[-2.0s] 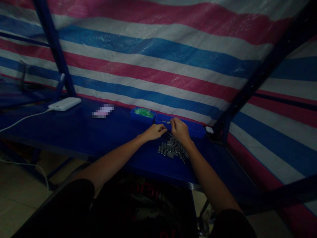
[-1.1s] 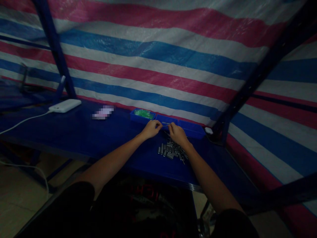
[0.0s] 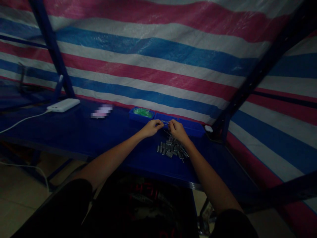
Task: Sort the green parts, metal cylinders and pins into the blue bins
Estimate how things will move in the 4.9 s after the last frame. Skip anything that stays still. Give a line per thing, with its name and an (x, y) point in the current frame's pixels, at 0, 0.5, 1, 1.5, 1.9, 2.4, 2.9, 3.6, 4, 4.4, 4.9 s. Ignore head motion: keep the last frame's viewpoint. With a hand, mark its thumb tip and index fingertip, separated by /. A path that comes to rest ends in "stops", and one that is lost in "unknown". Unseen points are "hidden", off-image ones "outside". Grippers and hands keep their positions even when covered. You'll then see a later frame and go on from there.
thin metal pin: (166, 123) (164, 122) (192, 118) hidden hidden hidden hidden hidden hidden hidden hidden
thin metal pin: hidden hidden hidden (166, 126) (167, 124) (166, 122) (201, 116) hidden hidden hidden hidden
thin metal pin: hidden hidden hidden hidden hidden hidden hidden (166, 128) (166, 125) stops
left hand: (163, 125)/(164, 127) (162, 122)/(162, 125) (166, 134)/(167, 131) (163, 126)/(163, 128) (164, 124)/(164, 127) (164, 121)/(163, 125) (166, 139)/(165, 136) (162, 128)/(163, 128) (163, 125)/(164, 126) (163, 121)/(164, 125) (165, 125)/(164, 128)
right hand: (169, 122)/(169, 127) (167, 124)/(166, 123) (190, 118)/(191, 116) (170, 127)/(169, 125) (170, 125)/(168, 126) (168, 124)/(167, 124) (198, 116)/(198, 115) (174, 124)/(173, 122) (168, 127)/(166, 126) stops

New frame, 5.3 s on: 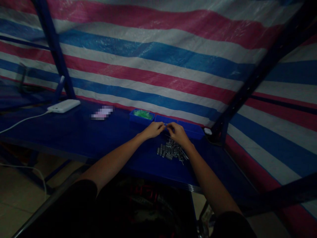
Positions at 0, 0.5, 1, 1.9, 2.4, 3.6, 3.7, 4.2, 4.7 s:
thin metal pin: hidden hidden hidden hidden (163, 128) (167, 124) (167, 123) (195, 122) hidden
left hand: (165, 127)/(164, 131) (164, 127)/(163, 130) (163, 126)/(162, 132) (165, 137)/(166, 137) (162, 125)/(162, 127) (166, 124)/(166, 127) (165, 123)/(166, 128) (171, 143)/(167, 143) (168, 134)/(166, 135)
right hand: (169, 128)/(166, 127) (169, 128)/(164, 128) (168, 130)/(163, 129) (194, 124)/(194, 125) (166, 130)/(164, 128) (170, 125)/(168, 124) (169, 125)/(167, 124) (193, 120)/(192, 125) (185, 122)/(185, 120)

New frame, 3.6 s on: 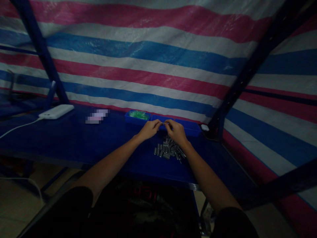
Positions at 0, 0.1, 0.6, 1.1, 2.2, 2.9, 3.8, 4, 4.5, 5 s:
thin metal pin: (163, 123) (163, 122) (191, 119) hidden hidden hidden hidden hidden hidden hidden
thin metal pin: hidden hidden hidden (165, 134) (164, 124) (163, 123) (164, 122) (164, 122) (190, 119) hidden
left hand: (162, 123)/(162, 127) (161, 123)/(162, 128) (168, 142)/(164, 142) (164, 134)/(163, 134) (162, 125)/(162, 126) (161, 122)/(161, 124) (162, 122)/(162, 124) (162, 122)/(163, 123) (164, 135)/(169, 135) (165, 138)/(165, 137)
right hand: (165, 124)/(164, 123) (165, 124)/(163, 124) (189, 118)/(188, 123) (181, 121)/(181, 118) (166, 125)/(165, 126) (165, 124)/(165, 127) (166, 123)/(165, 124) (166, 123)/(165, 125) (186, 118)/(188, 118) (169, 123)/(169, 124)

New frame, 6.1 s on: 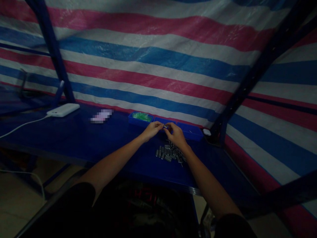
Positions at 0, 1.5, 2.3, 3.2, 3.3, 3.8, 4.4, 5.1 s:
short metal cylinder: hidden (164, 140) (165, 126) (166, 127) (168, 125) hidden hidden hidden
short metal cylinder: hidden hidden hidden hidden hidden (160, 141) (161, 129) (164, 127)
left hand: (164, 125)/(164, 127) (163, 141)/(163, 140) (165, 127)/(164, 127) (165, 129)/(165, 129) (166, 140)/(164, 135) (157, 142)/(160, 139) (161, 128)/(160, 132) (163, 128)/(164, 127)
right hand: (164, 129)/(164, 126) (175, 126)/(174, 120) (167, 127)/(166, 129) (167, 127)/(166, 127) (169, 126)/(168, 126) (174, 125)/(176, 127) (162, 132)/(161, 129) (165, 127)/(164, 133)

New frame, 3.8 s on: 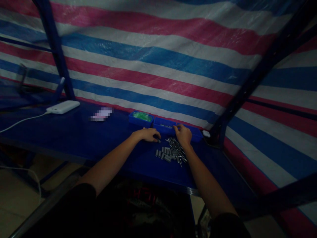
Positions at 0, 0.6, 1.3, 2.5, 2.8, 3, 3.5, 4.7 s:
short metal cylinder: (159, 141) (161, 129) (164, 127) (166, 127) (176, 126) hidden hidden hidden
short metal cylinder: (157, 153) (157, 153) (157, 153) (157, 153) (157, 153) (158, 145) (157, 136) (163, 126)
left hand: (157, 142)/(160, 139) (161, 128)/(160, 133) (163, 128)/(165, 127) (164, 128)/(164, 131) (158, 152)/(159, 145) (159, 144)/(160, 144) (156, 137)/(157, 136) (162, 124)/(162, 129)
right hand: (174, 126)/(176, 127) (162, 132)/(162, 129) (165, 128)/(164, 133) (168, 127)/(167, 128) (176, 125)/(177, 126) (173, 126)/(174, 127) (162, 130)/(162, 131) (165, 128)/(163, 128)

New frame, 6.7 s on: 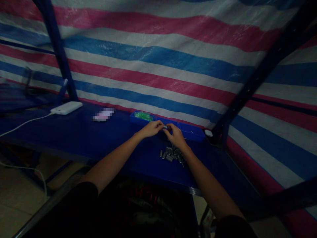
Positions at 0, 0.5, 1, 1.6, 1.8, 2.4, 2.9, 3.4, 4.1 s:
short metal cylinder: (165, 127) (173, 125) hidden hidden hidden hidden hidden hidden hidden
short metal cylinder: (161, 154) (161, 154) (161, 146) (161, 152) (161, 152) (162, 153) (162, 138) (163, 126) (166, 125)
left hand: (163, 127)/(164, 128) (163, 154)/(162, 148) (157, 146)/(163, 147) (158, 152)/(164, 152) (158, 154)/(163, 152) (159, 154)/(163, 153) (162, 140)/(160, 139) (161, 125)/(162, 129) (165, 125)/(165, 131)
right hand: (164, 129)/(164, 127) (173, 125)/(174, 126) (178, 125)/(178, 125) (178, 125)/(180, 124) (176, 128)/(177, 127) (177, 127)/(179, 125) (173, 128)/(174, 127) (164, 130)/(163, 131) (168, 126)/(167, 125)

